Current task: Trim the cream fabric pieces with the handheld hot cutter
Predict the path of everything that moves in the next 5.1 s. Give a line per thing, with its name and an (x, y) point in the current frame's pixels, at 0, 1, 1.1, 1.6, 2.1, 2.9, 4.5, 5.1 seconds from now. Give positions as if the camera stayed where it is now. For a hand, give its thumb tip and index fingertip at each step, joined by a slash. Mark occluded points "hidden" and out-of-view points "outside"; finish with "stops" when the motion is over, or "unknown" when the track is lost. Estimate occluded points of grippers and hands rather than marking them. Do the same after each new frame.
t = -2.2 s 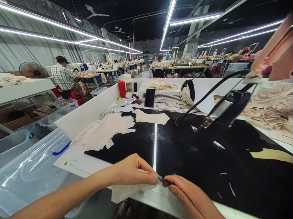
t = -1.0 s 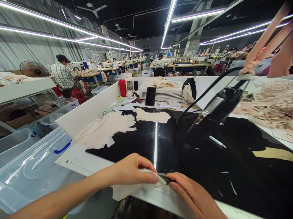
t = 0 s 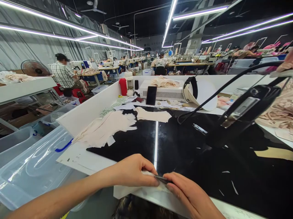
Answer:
teal thread snips: (165, 179) (167, 181) (167, 181) (164, 180) (162, 180) (167, 183) hidden (219, 160)
cream fabric piece: (135, 189) (140, 192) (140, 192) (136, 192) (134, 192) (139, 195) (141, 187) (150, 176)
left hand: (159, 187)/(157, 189) (165, 189)/(160, 191) (165, 189)/(160, 191) (161, 190)/(156, 192) (159, 189)/(151, 191) (160, 190)/(158, 193) (163, 186)/(161, 185) (166, 171)/(159, 168)
right hand: (168, 182)/(159, 185) (170, 182)/(163, 190) (170, 183)/(163, 190) (164, 183)/(159, 189) (162, 182)/(158, 190) (169, 186)/(163, 194) unknown

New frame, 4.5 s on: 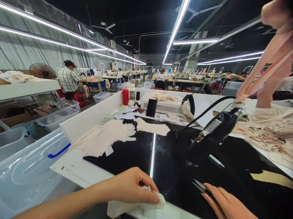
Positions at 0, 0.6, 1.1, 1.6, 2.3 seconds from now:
cream fabric piece: (136, 206) (146, 193) (141, 169) (154, 118) (150, 129)
left hand: (160, 206)/(158, 204) (163, 188)/(156, 184) (136, 161)/(134, 161) (143, 117)/(142, 118) (142, 131)/(141, 129)

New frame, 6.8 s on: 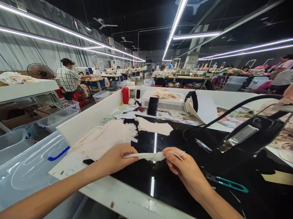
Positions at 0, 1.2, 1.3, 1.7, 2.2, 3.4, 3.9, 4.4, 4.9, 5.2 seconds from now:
black handheld hot cutter: (243, 139) (252, 138) (253, 137) (212, 133) (212, 133) (206, 132) (205, 133) (204, 135) (203, 135) (206, 134)
cream fabric piece: (151, 156) (158, 191) (160, 192) (155, 191) (154, 191) stops
left hand: (137, 159)/(136, 163) (160, 186)/(162, 190) (160, 187)/(163, 191) (167, 185)/(168, 186) (169, 186)/(168, 186) (168, 184)/(169, 183) (167, 183)/(169, 181) (165, 182)/(168, 183) stops

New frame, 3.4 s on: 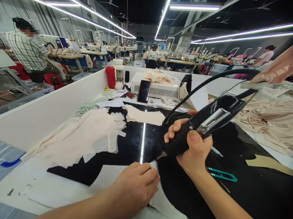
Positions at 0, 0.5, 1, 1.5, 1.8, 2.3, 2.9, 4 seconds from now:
black handheld hot cutter: (205, 123) (203, 125) (202, 127) (201, 127) (205, 125) (204, 128) (202, 129) (202, 124)
cream fabric piece: (142, 190) (141, 190) (141, 191) (140, 191) (141, 191) (141, 191) (140, 191) (135, 187)
left hand: (159, 182)/(159, 179) (158, 180)/(159, 177) (155, 181)/(158, 180) (155, 181)/(158, 177) (155, 181)/(158, 177) (154, 180)/(158, 177) (156, 181)/(158, 177) (149, 178)/(151, 172)
right hand: (187, 128)/(190, 113) (188, 130)/(187, 115) (185, 133)/(185, 118) (183, 133)/(185, 119) (188, 130)/(187, 117) (185, 133)/(185, 119) (182, 135)/(185, 120) (177, 139)/(187, 125)

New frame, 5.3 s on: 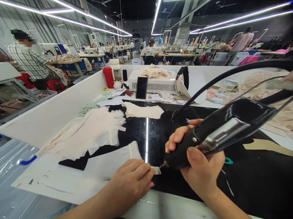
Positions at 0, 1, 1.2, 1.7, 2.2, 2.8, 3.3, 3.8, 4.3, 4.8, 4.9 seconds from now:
black handheld hot cutter: (220, 133) (226, 142) (223, 143) (198, 132) (194, 133) (203, 133) (198, 139) (209, 142) (209, 118) (195, 116) (193, 116)
cream fabric piece: (118, 163) (121, 162) (121, 161) (123, 161) (123, 161) (122, 161) (122, 161) (123, 160) (137, 159) (139, 172) (137, 172)
left hand: (156, 181)/(156, 172) (150, 180)/(152, 172) (149, 180)/(150, 173) (150, 180)/(151, 173) (151, 179)/(153, 172) (150, 179)/(151, 173) (150, 179)/(152, 172) (149, 179)/(152, 174) (137, 171)/(141, 169) (148, 161)/(155, 153) (152, 165)/(159, 150)
right hand: (185, 143)/(191, 125) (188, 149)/(194, 131) (189, 150)/(196, 131) (174, 139)/(185, 122) (168, 138)/(179, 123) (176, 140)/(188, 124) (172, 147)/(181, 130) (180, 147)/(189, 129) (181, 122)/(193, 113) (171, 120)/(179, 116) (169, 121)/(179, 118)

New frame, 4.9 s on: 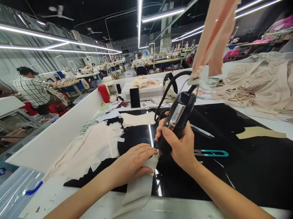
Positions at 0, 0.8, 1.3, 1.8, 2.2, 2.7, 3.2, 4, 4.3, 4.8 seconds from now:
black handheld hot cutter: (176, 119) (171, 124) (170, 129) (170, 132) (175, 128) (175, 133) (188, 137) (169, 118) (163, 117) (162, 117)
cream fabric piece: (141, 182) (138, 184) (137, 185) (138, 186) (142, 178) (141, 177) (143, 178) (146, 180) stops
left hand: (155, 172)/(159, 155) (152, 180)/(163, 158) (151, 178)/(160, 159) (150, 179)/(157, 160) (142, 178)/(146, 176) (135, 163)/(146, 162) (140, 163)/(146, 160) (141, 166)/(148, 163) stops
right hand: (158, 126)/(166, 122) (153, 131)/(161, 126) (151, 137)/(157, 132) (151, 140)/(155, 132) (153, 137)/(162, 129) (156, 141)/(161, 127) (166, 148)/(170, 133) (150, 125)/(160, 116) (145, 124)/(154, 118) (144, 126)/(153, 119)

